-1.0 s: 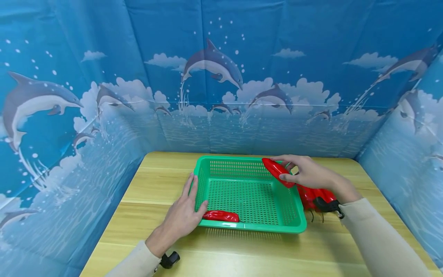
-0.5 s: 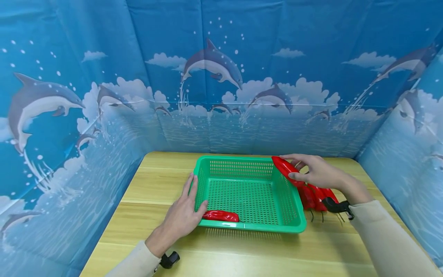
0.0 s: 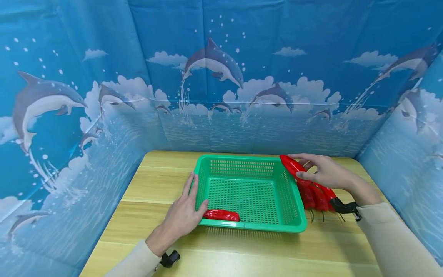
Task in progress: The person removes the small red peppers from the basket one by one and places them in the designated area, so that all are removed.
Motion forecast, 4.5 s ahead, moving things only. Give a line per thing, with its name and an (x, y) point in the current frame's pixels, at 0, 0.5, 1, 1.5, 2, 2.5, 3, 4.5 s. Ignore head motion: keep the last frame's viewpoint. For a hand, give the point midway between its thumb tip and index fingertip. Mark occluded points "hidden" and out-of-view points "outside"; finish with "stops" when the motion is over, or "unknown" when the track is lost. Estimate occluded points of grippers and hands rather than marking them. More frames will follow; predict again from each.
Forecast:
red pepper: (294, 168) (299, 169) (308, 170) (317, 172) (328, 171) (336, 176) (342, 178) (342, 187)
right hand: (298, 166) (305, 167) (311, 168) (320, 169) (331, 171) (339, 174) (345, 178) (347, 187)

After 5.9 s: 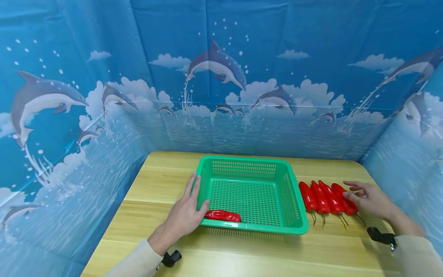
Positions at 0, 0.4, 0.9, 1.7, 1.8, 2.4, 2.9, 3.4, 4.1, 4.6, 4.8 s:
right hand: (351, 187) (348, 182) (335, 179) (311, 177) (307, 177) (289, 176) (273, 179) (259, 184) (242, 197) (234, 203) (231, 206)

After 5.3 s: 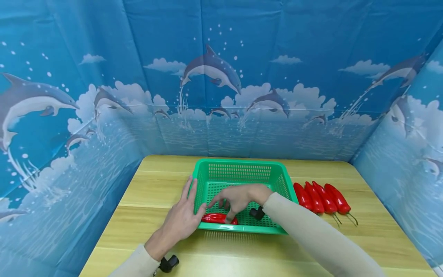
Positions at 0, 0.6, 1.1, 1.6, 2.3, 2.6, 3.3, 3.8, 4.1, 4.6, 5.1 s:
red pepper: (220, 219) (220, 217) (221, 214) (222, 210) (224, 205) (227, 201) (238, 194) (255, 189) (264, 187) (278, 184) (286, 183)
right hand: (222, 216) (223, 217) (225, 214) (227, 209) (230, 203) (233, 199) (243, 193) (260, 187) (269, 185) (282, 181) (290, 180)

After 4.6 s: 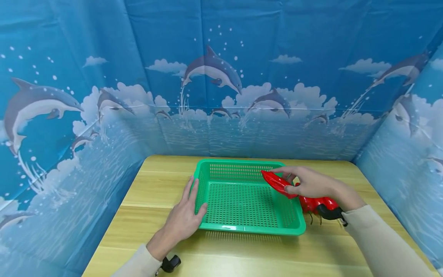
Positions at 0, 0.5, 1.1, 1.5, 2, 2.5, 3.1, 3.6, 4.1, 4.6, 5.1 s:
red pepper: (278, 184) (287, 183) (293, 183) (300, 182) (308, 181) (319, 182) (334, 185) (344, 188) (350, 191) (353, 194) (353, 197)
right hand: (283, 181) (291, 180) (299, 180) (306, 180) (314, 179) (325, 180) (341, 182) (353, 184) (359, 187) (362, 190) (362, 193)

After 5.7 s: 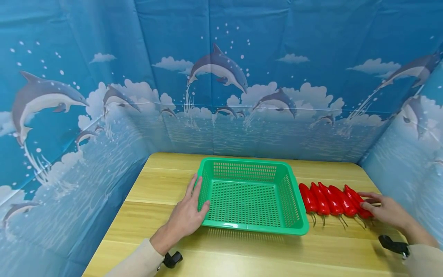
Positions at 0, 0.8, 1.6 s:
right hand: (367, 198) (366, 197) (362, 189)

